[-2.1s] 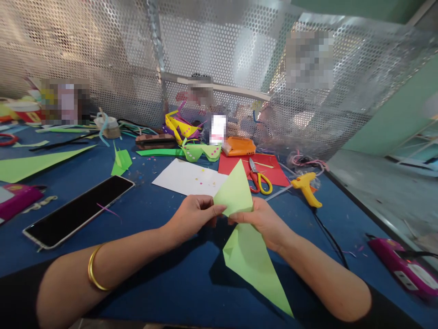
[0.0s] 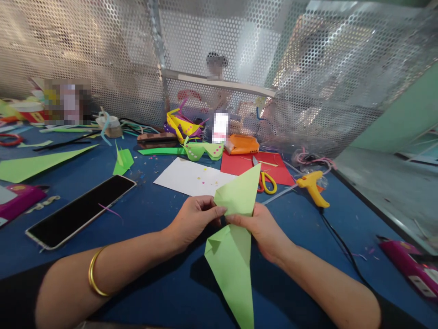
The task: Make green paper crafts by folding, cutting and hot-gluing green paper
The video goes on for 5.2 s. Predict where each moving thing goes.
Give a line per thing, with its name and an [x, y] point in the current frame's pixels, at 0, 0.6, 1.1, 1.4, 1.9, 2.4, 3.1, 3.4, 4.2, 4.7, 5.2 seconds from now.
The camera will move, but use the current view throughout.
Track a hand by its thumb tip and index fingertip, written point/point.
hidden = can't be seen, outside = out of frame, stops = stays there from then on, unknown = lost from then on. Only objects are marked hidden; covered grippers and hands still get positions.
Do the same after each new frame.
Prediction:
folded light green paper: [237, 232] [236, 236] [236, 237] [237, 236] [238, 236] [237, 234] [230, 225] [229, 223] [230, 221] [228, 225] [234, 232]
yellow hot glue gun: [311, 185] [311, 185] [311, 185] [311, 185] [311, 185] [311, 185] [311, 185] [311, 180] [294, 186] [272, 193] [270, 194]
left hand: [230, 208]/[223, 218] [234, 211]/[227, 218] [232, 211]/[227, 220] [226, 203]/[220, 213] [226, 206]/[223, 215] [224, 202]/[216, 215] [225, 202]/[216, 213] [224, 200]/[216, 210] [225, 198]/[218, 208] [228, 205]/[219, 216] [228, 209]/[216, 194]
right hand: [226, 218]/[224, 206] [225, 221]/[222, 207] [226, 224]/[222, 208] [226, 225]/[221, 209] [226, 223]/[222, 209] [225, 223]/[222, 209] [249, 196]/[245, 190] [311, 189]/[316, 183] unknown

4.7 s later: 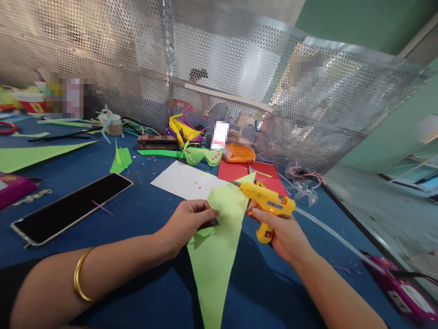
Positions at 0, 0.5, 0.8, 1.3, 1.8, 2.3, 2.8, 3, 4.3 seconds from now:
folded light green paper: [223, 230] [228, 237] [231, 238] [228, 232] [229, 225] [231, 226] [234, 218] [235, 221] [236, 222]
yellow hot glue gun: [267, 202] [265, 202] [267, 201] [280, 197] [268, 208] [254, 214] [265, 212] [263, 217] [260, 216]
left hand: [224, 211]/[215, 221] [224, 215]/[212, 199] [224, 213]/[217, 204] [221, 206]/[218, 213] [218, 200]/[217, 206] [215, 196]/[220, 203] [219, 197]/[222, 200] [221, 197]/[224, 199] [221, 198]/[226, 199]
right hand: [252, 209]/[254, 202] [249, 207]/[247, 199] [250, 207]/[249, 198] [270, 199]/[263, 194] [262, 212]/[250, 215] [248, 221]/[244, 219] [258, 219]/[255, 225] [256, 223]/[255, 223] [251, 222]/[254, 225]

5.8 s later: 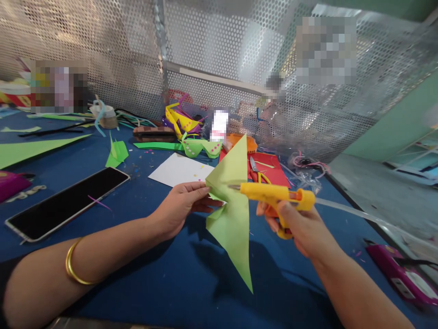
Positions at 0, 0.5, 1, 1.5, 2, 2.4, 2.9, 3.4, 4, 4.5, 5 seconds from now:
folded light green paper: [234, 210] [231, 213] [231, 219] [231, 220] [234, 220] [236, 221] [237, 230] [240, 236] [240, 241] stops
yellow hot glue gun: [278, 197] [316, 173] [311, 178] [308, 176] [316, 181] stops
left hand: [215, 189]/[222, 189] [213, 190]/[218, 193] [214, 192]/[218, 195] [215, 192]/[218, 196] [218, 193]/[222, 198] [223, 198]/[224, 202] [227, 208]/[225, 212] [226, 208]/[224, 214] [228, 213]/[228, 216] [229, 216]/[232, 215] [228, 213]/[228, 217]
right hand: [276, 196]/[262, 209] [309, 181]/[310, 181] [318, 188]/[318, 186] [315, 184]/[313, 182] [259, 187]/[255, 184] [237, 201]/[233, 195] [230, 208]/[229, 195] [225, 217]/[225, 202] [224, 223]/[223, 207] stops

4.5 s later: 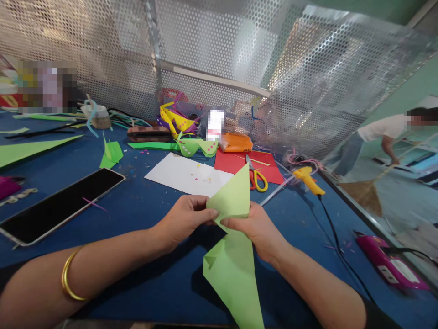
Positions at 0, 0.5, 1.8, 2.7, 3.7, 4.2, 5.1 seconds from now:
left hand: [225, 213]/[228, 213] [225, 211]/[225, 215] [225, 212]/[222, 216] [206, 184]/[204, 195] [227, 212]/[222, 217] [226, 209]/[221, 220] [224, 208]/[217, 214]
right hand: [221, 222]/[219, 207] [221, 223]/[218, 206] [220, 219]/[221, 210] [224, 216]/[226, 207] [217, 224]/[217, 214] [217, 227]/[216, 215] [221, 223]/[220, 212]

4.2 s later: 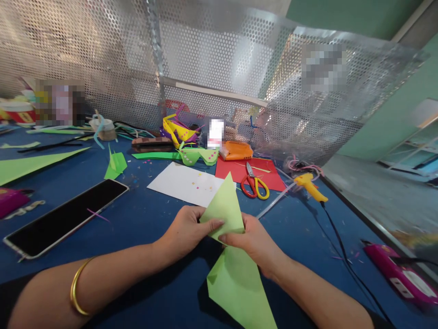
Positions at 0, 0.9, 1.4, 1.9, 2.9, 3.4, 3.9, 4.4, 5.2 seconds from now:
folded light green paper: [235, 250] [239, 248] [239, 249] [240, 248] [240, 236] [231, 212] [230, 212] [204, 186] [230, 178]
left hand: [227, 218]/[223, 229] [225, 217]/[219, 224] [225, 214]/[222, 227] [223, 207]/[224, 227] [221, 206]/[214, 222] [214, 198]/[212, 208] [227, 224]/[218, 237] [214, 200]/[206, 210] [215, 202]/[210, 213]
right hand: [219, 237]/[218, 225] [223, 233]/[222, 221] [223, 235]/[221, 224] [223, 235]/[222, 224] [226, 226]/[225, 213] [230, 223]/[229, 215] [231, 227]/[233, 217] [235, 212]/[233, 210] [244, 199]/[245, 202]

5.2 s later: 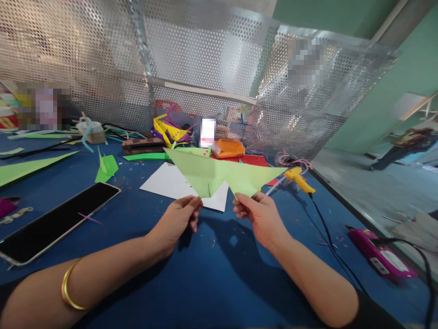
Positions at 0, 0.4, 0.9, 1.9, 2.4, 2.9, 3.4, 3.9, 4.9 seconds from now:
folded light green paper: [220, 175] [214, 186] [208, 199] [202, 222] [199, 227] [201, 211] [193, 195] [196, 188] [194, 188]
yellow hot glue gun: [298, 178] [298, 178] [298, 178] [298, 178] [298, 178] [298, 178] [298, 178] [291, 174] [317, 162]
left hand: [207, 199]/[202, 210] [195, 200]/[195, 204] unknown
right hand: [234, 194]/[236, 198] [239, 198]/[242, 203] [232, 207]/[237, 212] [228, 222]/[231, 224] [225, 220]/[228, 223] [231, 207]/[236, 215] [214, 214]/[215, 223] [283, 179]/[284, 176] [303, 164]/[303, 161]

